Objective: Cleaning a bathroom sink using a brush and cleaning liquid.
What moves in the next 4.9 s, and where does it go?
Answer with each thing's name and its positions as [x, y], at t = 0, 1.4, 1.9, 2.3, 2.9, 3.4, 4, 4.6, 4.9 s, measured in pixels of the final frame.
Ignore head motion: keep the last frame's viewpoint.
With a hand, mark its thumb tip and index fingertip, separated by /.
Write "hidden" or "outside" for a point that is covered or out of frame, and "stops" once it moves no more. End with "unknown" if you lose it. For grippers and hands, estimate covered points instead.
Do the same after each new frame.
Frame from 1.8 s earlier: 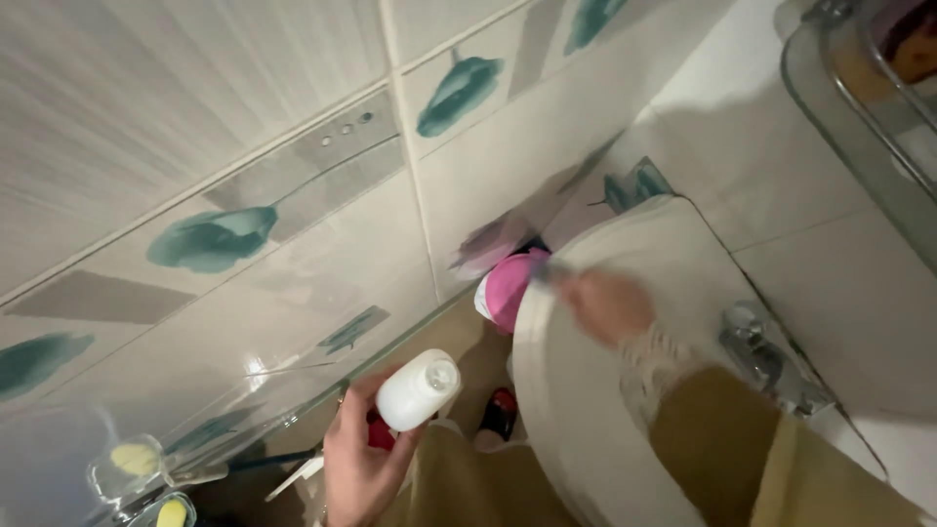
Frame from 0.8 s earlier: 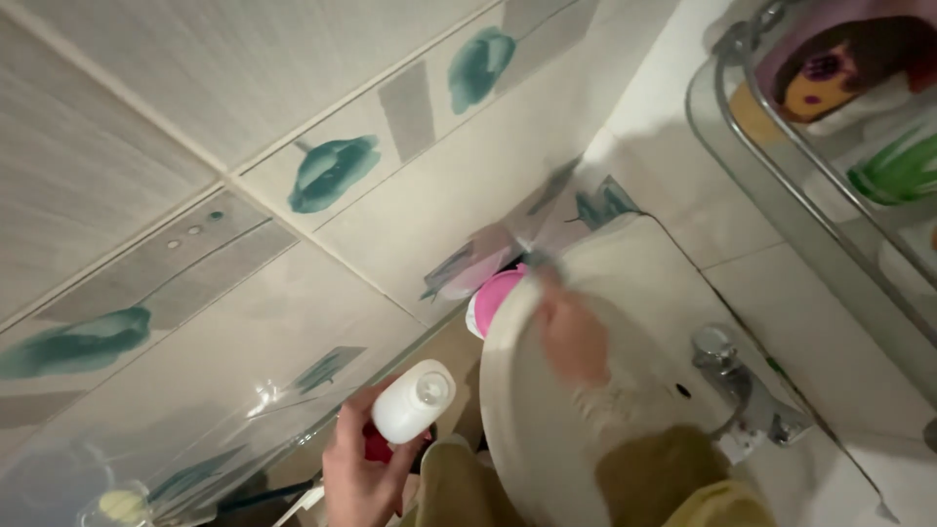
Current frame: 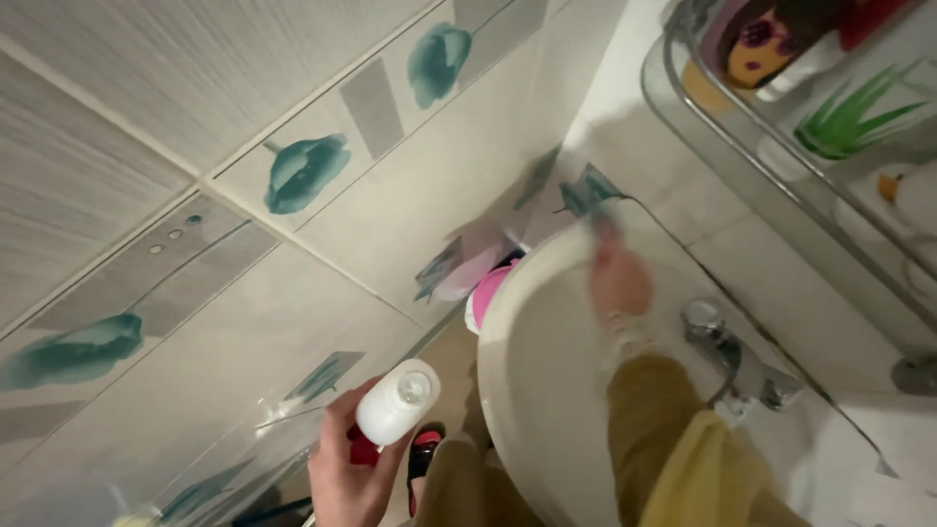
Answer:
white plastic bottle of pink cleaning liquid: [391, 411] [397, 399] [402, 402] [421, 430] [421, 446] [416, 439] [435, 430] [465, 416] [460, 404]
blue scrub brush with pumice end: [605, 234] [545, 408] [557, 478] [588, 518] outside outside outside [698, 390] [721, 433]
left hand: [409, 425]/[371, 383] [416, 421]/[374, 378] [415, 419]/[383, 379] [429, 452]/[405, 403] [429, 476]/[400, 423] [422, 466]/[392, 416] [445, 457]/[409, 401] [475, 441]/[437, 391] [471, 429]/[436, 376]
right hand: [591, 255]/[597, 249] [549, 422]/[548, 383] outside/[575, 486] outside outside outside outside/[687, 505] [726, 414]/[707, 403] [738, 459]/[718, 427]

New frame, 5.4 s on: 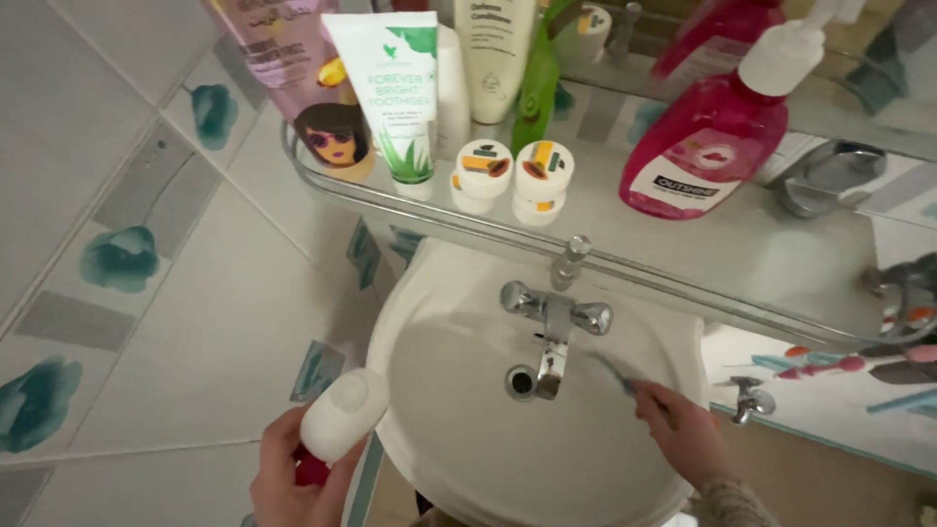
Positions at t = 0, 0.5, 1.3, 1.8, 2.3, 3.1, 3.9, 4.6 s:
white plastic bottle of pink cleaning liquid: [340, 422] [355, 419] [328, 450] [302, 481] [309, 478] [318, 476] [311, 474] [305, 465]
blue scrub brush with pumice end: [627, 384] [614, 318] [529, 420] [464, 448] [519, 432] [480, 370] [443, 377] [426, 333]
left hand: [358, 440]/[310, 410] [370, 441]/[328, 404] [345, 466]/[295, 435] [320, 502]/[268, 470] [329, 493]/[278, 464] [332, 495]/[285, 465] [327, 495]/[281, 463] [324, 481]/[277, 449]
right hand: [636, 404]/[626, 389] [615, 350]/[611, 313] [534, 440]/[530, 414] [478, 460]/[481, 448] [511, 441]/[513, 439] [483, 395]/[486, 386] [438, 368]/[432, 366] [437, 322]/[439, 330]

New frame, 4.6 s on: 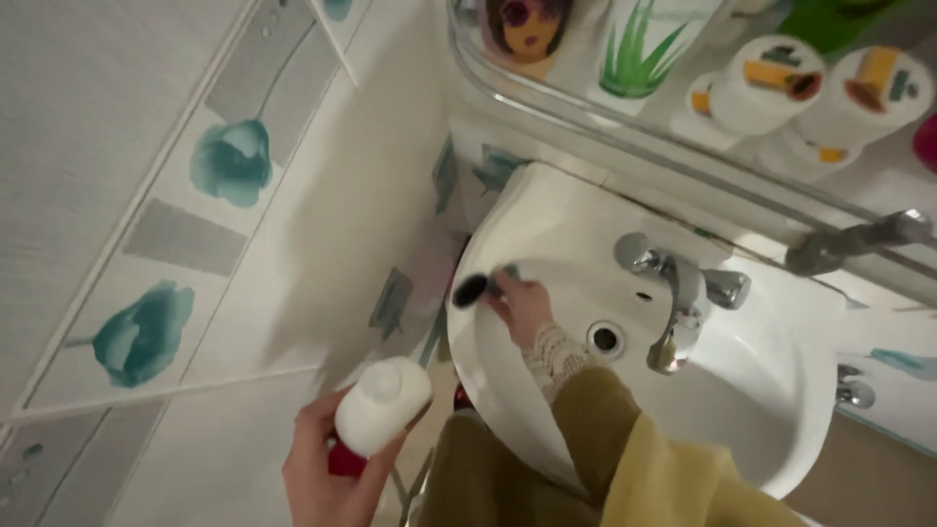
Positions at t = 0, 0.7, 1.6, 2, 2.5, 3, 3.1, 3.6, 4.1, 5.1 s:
white plastic bottle of pink cleaning liquid: [378, 413] [452, 437] [480, 466] [466, 462] [480, 479] [480, 472] [481, 472] [475, 470] [495, 475] [495, 460]
blue scrub brush with pumice end: [488, 284] [553, 365] [550, 420] [547, 417] [547, 424] [547, 422] stops
left hand: [397, 434]/[349, 391] [441, 423]/[431, 364] [489, 426]/[503, 438] [467, 426]/[482, 417] [486, 450]/[503, 439] [484, 443]/[498, 437] [486, 443]/[498, 439] [471, 427]/[493, 410] [484, 467]/[513, 424] [480, 436]/[488, 402]
right hand: [503, 274]/[500, 283] [566, 349]/[540, 334] [557, 406]/[535, 387] [555, 404]/[533, 386] [551, 410]/[527, 390] [554, 410]/[533, 390] stops

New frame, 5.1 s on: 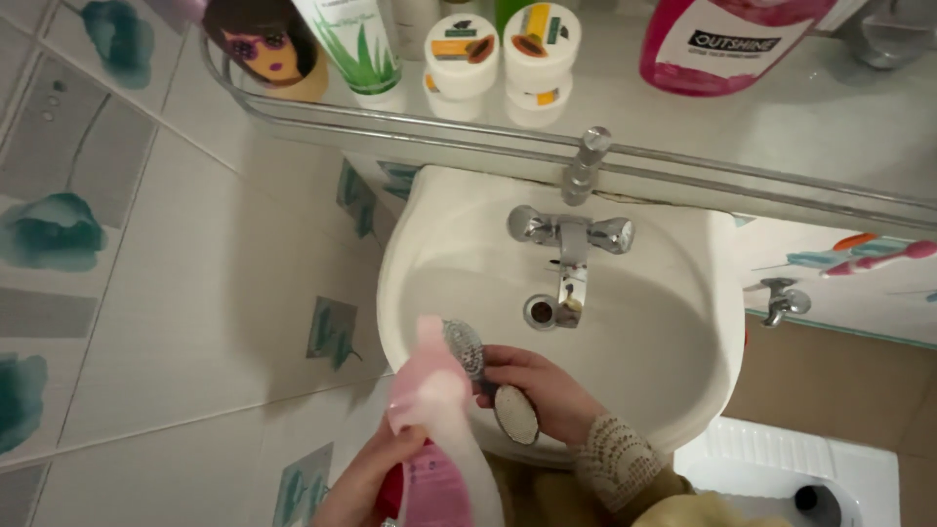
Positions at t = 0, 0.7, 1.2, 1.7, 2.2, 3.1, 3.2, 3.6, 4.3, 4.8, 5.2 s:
white plastic bottle of pink cleaning liquid: [438, 436] [357, 433] [344, 431] [334, 435] [330, 442] [334, 421] [333, 419] [337, 418] [362, 393] [380, 393] [372, 394]
blue scrub brush with pumice end: [488, 382] [446, 373] [453, 342] [437, 291] [435, 275] [563, 391] [621, 389] [520, 411] [558, 420] [685, 367] [689, 351]
left hand: [411, 418]/[427, 385] [368, 456]/[329, 414] [353, 456]/[309, 416] [348, 454]/[302, 418] [344, 460]/[303, 422] [344, 440]/[312, 401] [345, 439]/[313, 395] [349, 440]/[317, 397] [374, 417]/[339, 371] [391, 416]/[357, 367] [383, 421]/[347, 375]
right hand: [492, 369]/[470, 357] [452, 381]/[457, 373] [448, 338]/[461, 336] [435, 280]/[436, 284] [442, 262]/[437, 268] [531, 413]/[540, 385] [595, 432]/[596, 396] [527, 433]/[529, 403] [572, 435]/[574, 425] [716, 395]/[682, 375] [717, 391]/[690, 357]

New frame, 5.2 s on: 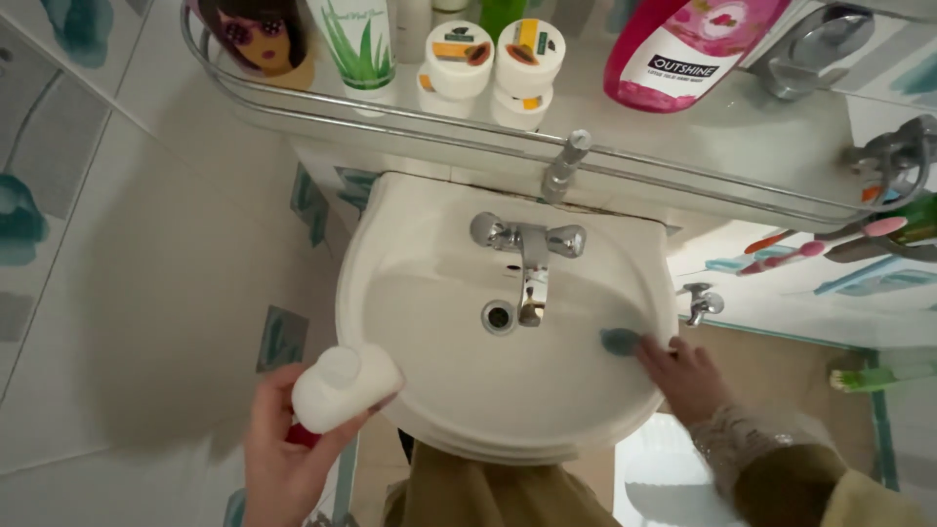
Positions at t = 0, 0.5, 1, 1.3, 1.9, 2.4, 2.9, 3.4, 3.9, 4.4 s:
white plastic bottle of pink cleaning liquid: [344, 391] [342, 384] [343, 385] [346, 390] [348, 396] [342, 408] [339, 402] [341, 386] [338, 383] [343, 369]
blue scrub brush with pumice end: [632, 346] [629, 359] [529, 383] [545, 383] [561, 368] [605, 286] [558, 280] [594, 270] [625, 275] [587, 224]
left hand: [356, 417]/[317, 373] [355, 407]/[314, 365] [358, 412]/[314, 367] [358, 416]/[313, 369] [360, 421]/[319, 377] [354, 428]/[310, 388] [350, 423]/[306, 381] [355, 407]/[312, 366] [353, 401]/[313, 359] [356, 391]/[316, 350]
right hand: [657, 381]/[634, 350] [630, 399]/[620, 372] [564, 417]/[529, 387] [585, 398]/[551, 393] [582, 370]/[555, 367] [575, 318]/[599, 289] [543, 315]/[570, 275] [587, 310]/[609, 270] [622, 312]/[630, 269] [603, 233]/[584, 211]

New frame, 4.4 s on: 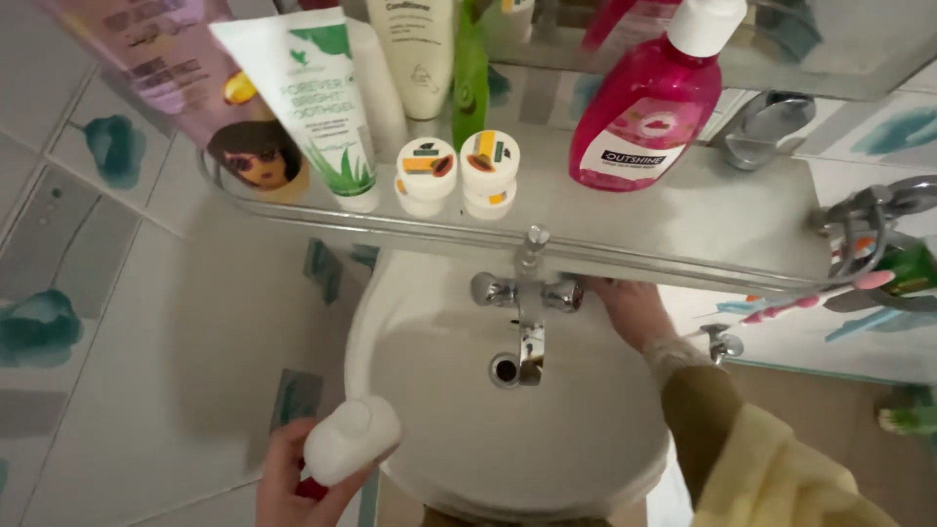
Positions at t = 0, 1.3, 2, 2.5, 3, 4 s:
white plastic bottle of pink cleaning liquid: [348, 445] [381, 434] [399, 427] [421, 420] [395, 430] [353, 431]
blue scrub brush with pumice end: [589, 283] [684, 330] [693, 390] [681, 448] [631, 458] [534, 331]
left hand: [360, 468]/[322, 426] [394, 454]/[357, 410] [410, 447]/[377, 399] [431, 446]/[401, 396] [411, 451]/[378, 407] [368, 448]/[328, 412]
right hand: [606, 292]/[585, 270] [674, 318]/[677, 313] [689, 393]/[695, 379] [666, 471]/[678, 440] [635, 479]/[635, 436] [548, 373]/[550, 334]

